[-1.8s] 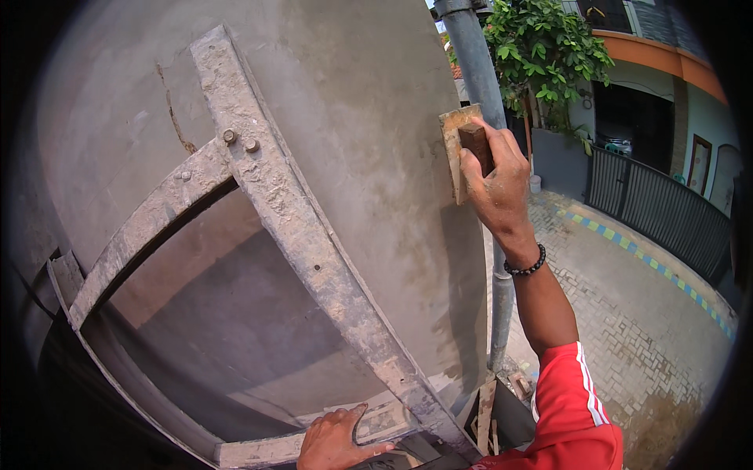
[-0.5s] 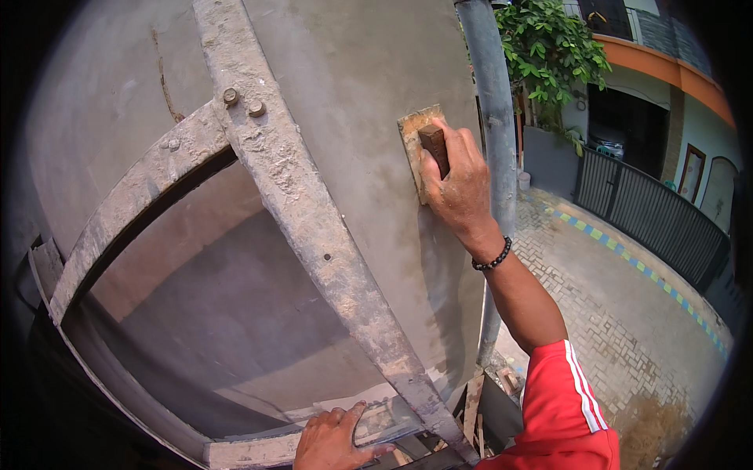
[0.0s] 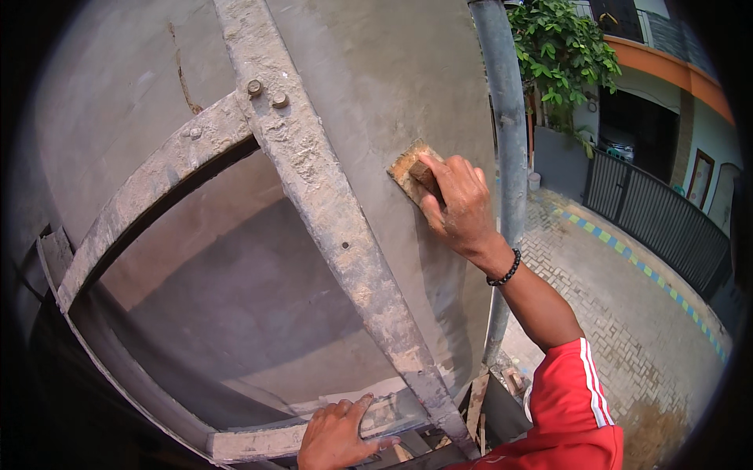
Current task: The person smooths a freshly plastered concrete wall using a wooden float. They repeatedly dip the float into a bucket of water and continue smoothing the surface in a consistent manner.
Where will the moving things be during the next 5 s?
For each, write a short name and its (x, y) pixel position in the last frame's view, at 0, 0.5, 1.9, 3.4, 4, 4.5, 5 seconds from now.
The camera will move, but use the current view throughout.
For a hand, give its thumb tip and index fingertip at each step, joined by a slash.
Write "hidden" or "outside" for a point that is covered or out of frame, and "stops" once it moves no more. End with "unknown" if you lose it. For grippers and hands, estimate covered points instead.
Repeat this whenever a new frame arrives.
wooden float with dark handle: (419, 176) (420, 117) (421, 173) (426, 137) (392, 193) (419, 260) (521, 435)
left hand: (390, 442)/(364, 401) (394, 441)/(362, 395) (400, 440)/(365, 396) (403, 438)/(367, 395) (404, 437)/(367, 396) (391, 435)/(357, 392) (349, 439)/(314, 396)
right hand: (426, 182)/(424, 145) (424, 135)/(428, 94) (422, 188)/(423, 150) (424, 147)/(427, 114) (404, 190)/(402, 151) (430, 272)/(427, 240) (518, 438)/(528, 428)

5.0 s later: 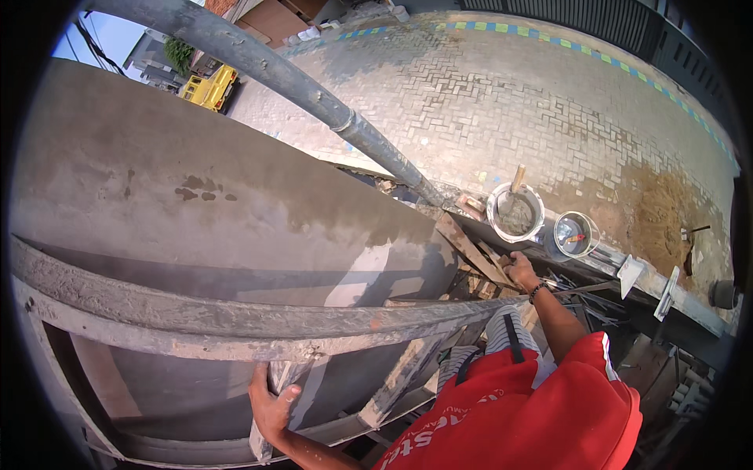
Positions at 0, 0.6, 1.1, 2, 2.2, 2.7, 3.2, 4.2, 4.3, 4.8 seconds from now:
wooden float with dark handle: (507, 264) (576, 248) (574, 248) (261, 172) (114, 164) (103, 150) (131, 187) (125, 200) (129, 156) (109, 157)
left hand: (300, 386)/(263, 362) (245, 400)/(229, 388) (226, 435)/(203, 412) (320, 375)/(281, 346) (323, 374)/(283, 343) (326, 371)/(289, 342) stops
right hand: (505, 269)/(511, 254) (575, 251)/(577, 246) (575, 254)/(578, 255) (283, 178)/(250, 132) (130, 164)/(101, 130) (112, 161)/(92, 129) (139, 183)/(113, 152) (136, 185)/(107, 165) (137, 168)/(110, 143) (116, 161)/(95, 130)

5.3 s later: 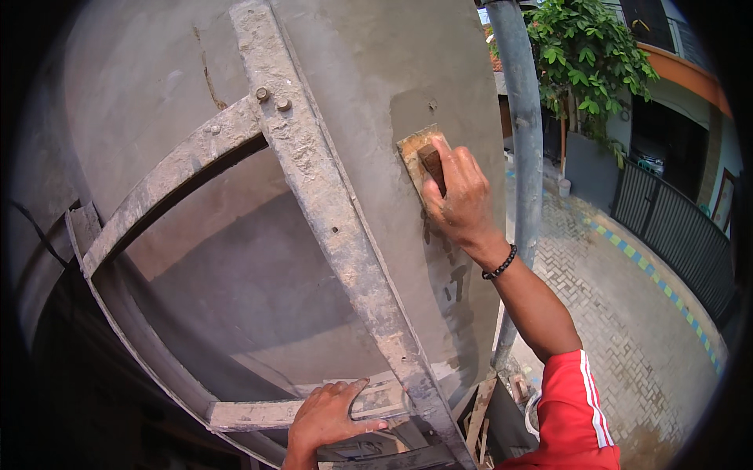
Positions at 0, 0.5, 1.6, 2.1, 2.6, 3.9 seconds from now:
wooden float with dark handle: (425, 166) (443, 131) (437, 173) (429, 260) (399, 254) (476, 364)
left hand: (386, 429)/(360, 385) (388, 426)/(361, 383) (387, 429)/(359, 383) (387, 425)/(362, 382) (386, 423)/(360, 382) (371, 420)/(348, 376)
right hand: (430, 180)/(437, 140) (451, 144)/(452, 98) (457, 193)/(445, 151) (446, 264)/(439, 231) (415, 259)/(401, 227) (478, 369)/(479, 349)

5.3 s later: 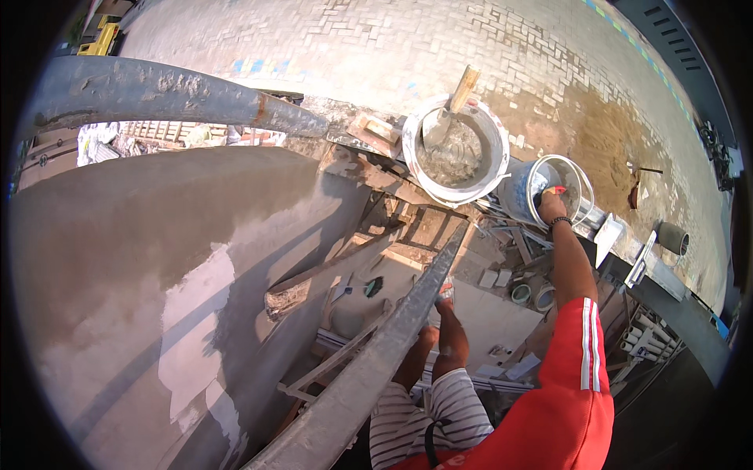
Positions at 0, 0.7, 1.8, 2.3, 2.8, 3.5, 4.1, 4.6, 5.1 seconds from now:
wooden float with dark handle: (542, 199) (469, 144) (476, 162) hidden hidden hidden hidden hidden hidden
right hand: (543, 201)/(545, 202) (480, 144)/(475, 136) (481, 154)/(466, 149) unknown

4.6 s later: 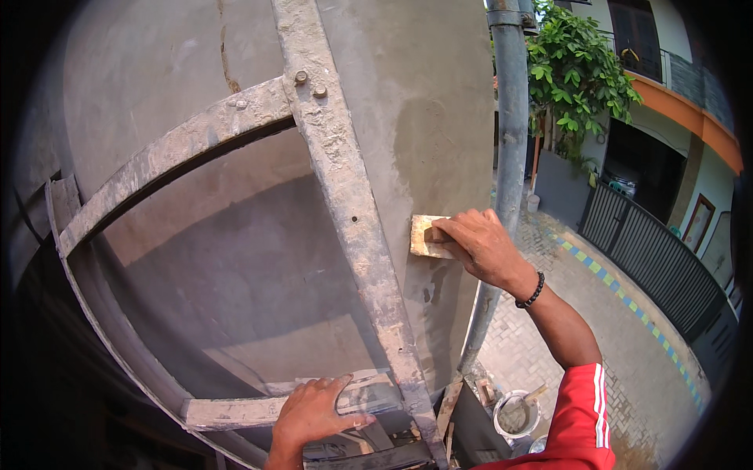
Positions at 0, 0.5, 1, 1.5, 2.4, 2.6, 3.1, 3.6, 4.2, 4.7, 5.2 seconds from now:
wooden float with dark handle: (435, 237) (453, 162) (444, 209) (460, 145) (445, 154) (409, 239) (430, 179) (417, 169) (421, 217) (462, 196) (413, 199)
right hand: (452, 240)/(439, 219) (455, 180)/(455, 150) (449, 228)/(447, 199) (464, 165)/(463, 135) (453, 174)/(453, 147) (425, 238)/(414, 215) (442, 186)/(431, 174) (422, 183)/(424, 155) (436, 221)/(427, 207) (461, 196)/(459, 173) (422, 209)/(419, 170)

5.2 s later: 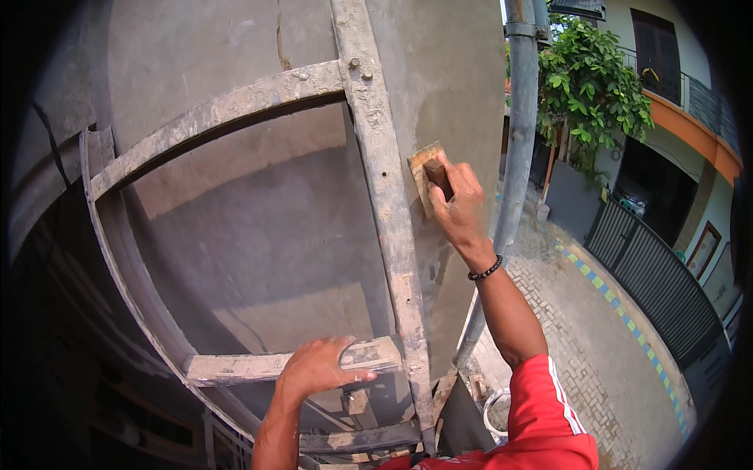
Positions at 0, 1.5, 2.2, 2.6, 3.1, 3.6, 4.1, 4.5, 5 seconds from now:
wooden float with dark handle: (431, 179) (448, 138) (449, 236) (451, 202) (446, 204) (450, 181) (485, 115) (436, 237) (457, 125)
right hand: (438, 188)/(439, 154) (460, 154)/(453, 122) (458, 241)/(445, 214) (463, 214)/(457, 186) (457, 216)/(453, 188) (458, 197)/(459, 164) (486, 131)/(492, 102) (445, 249)/(446, 222) (463, 141)/(468, 112)

